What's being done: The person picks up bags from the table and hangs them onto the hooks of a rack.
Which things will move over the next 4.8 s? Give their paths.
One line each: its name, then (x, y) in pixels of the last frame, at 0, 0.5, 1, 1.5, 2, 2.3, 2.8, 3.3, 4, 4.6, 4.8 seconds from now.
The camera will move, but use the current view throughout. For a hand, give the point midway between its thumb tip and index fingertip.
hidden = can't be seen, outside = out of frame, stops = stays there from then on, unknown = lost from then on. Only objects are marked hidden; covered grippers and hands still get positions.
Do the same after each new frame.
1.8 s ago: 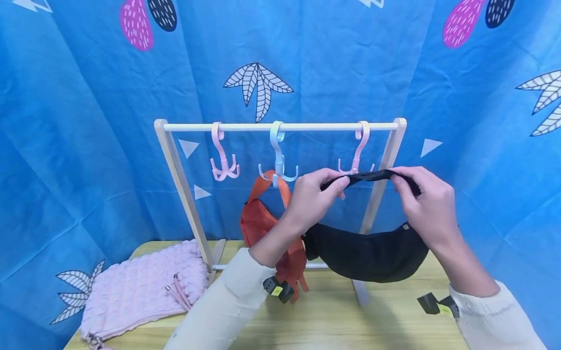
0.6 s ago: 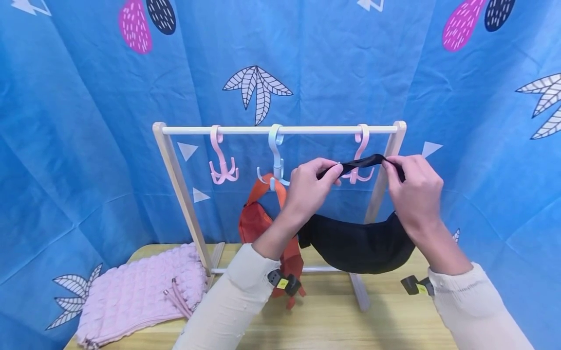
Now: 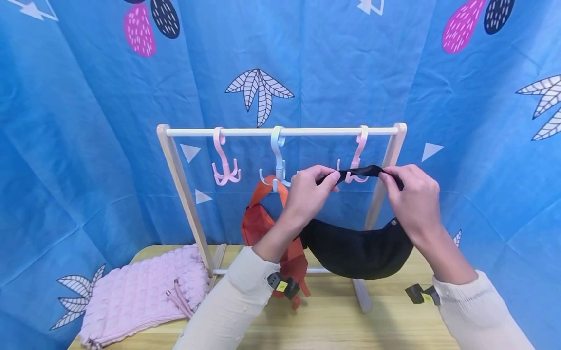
black shoulder bag: (359, 250) (362, 252) (362, 257) (362, 258) (364, 259) (360, 260) (356, 265) (356, 267) (355, 265) (344, 260) (344, 260)
left hand: (336, 174) (334, 180) (336, 190) (336, 179) (341, 180) (342, 184) (340, 191) (337, 199) (337, 213) (339, 230) (334, 233)
right hand: (381, 171) (384, 176) (383, 185) (376, 177) (380, 180) (378, 185) (372, 194) (377, 202) (379, 210) (379, 216) (378, 219)

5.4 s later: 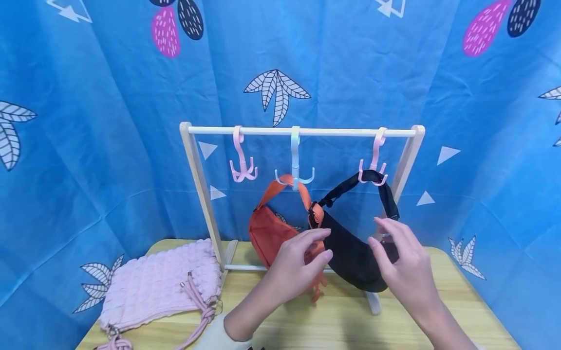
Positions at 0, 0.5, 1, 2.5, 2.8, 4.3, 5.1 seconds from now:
pink quilted bag: (162, 284) (162, 284) (162, 284) (162, 284) (162, 284) (162, 284) (155, 301)
left hand: (329, 243) (310, 252) (283, 262) (206, 313) (190, 325) unknown
right hand: (370, 231) (336, 246) (293, 267) (231, 307) (218, 319) outside outside

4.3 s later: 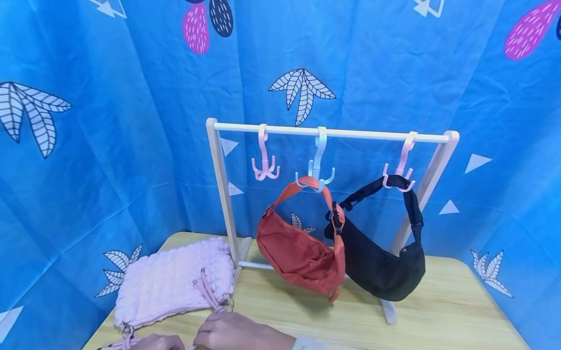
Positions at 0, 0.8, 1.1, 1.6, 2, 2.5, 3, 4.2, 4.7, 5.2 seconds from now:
pink quilted bag: (175, 282) (172, 293) (173, 297) (180, 294) (189, 307) (186, 317) (190, 327) (236, 312) (248, 300) (252, 293)
right hand: outside outside (190, 349) (186, 313) (190, 301) (196, 286) (203, 274) (237, 235) (252, 215) (262, 199)

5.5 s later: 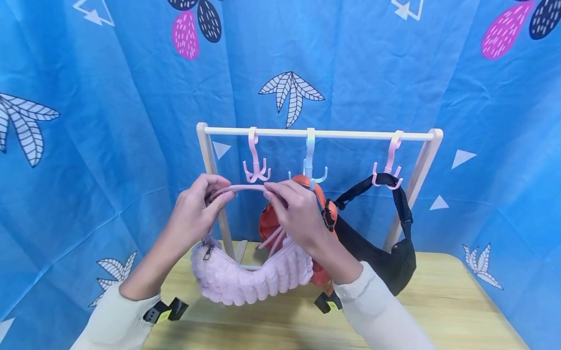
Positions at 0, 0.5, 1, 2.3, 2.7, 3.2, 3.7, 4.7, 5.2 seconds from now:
pink quilted bag: (251, 282) (256, 271) (259, 253) (256, 256) (255, 263) (254, 265) stops
left hand: (226, 191) (232, 177) (237, 165) (236, 170) (234, 174) (231, 178) (233, 182) (228, 189) (226, 195)
right hand: (260, 190) (266, 176) (270, 165) (268, 171) (265, 176) (262, 183) (265, 189) (269, 197) (273, 205)

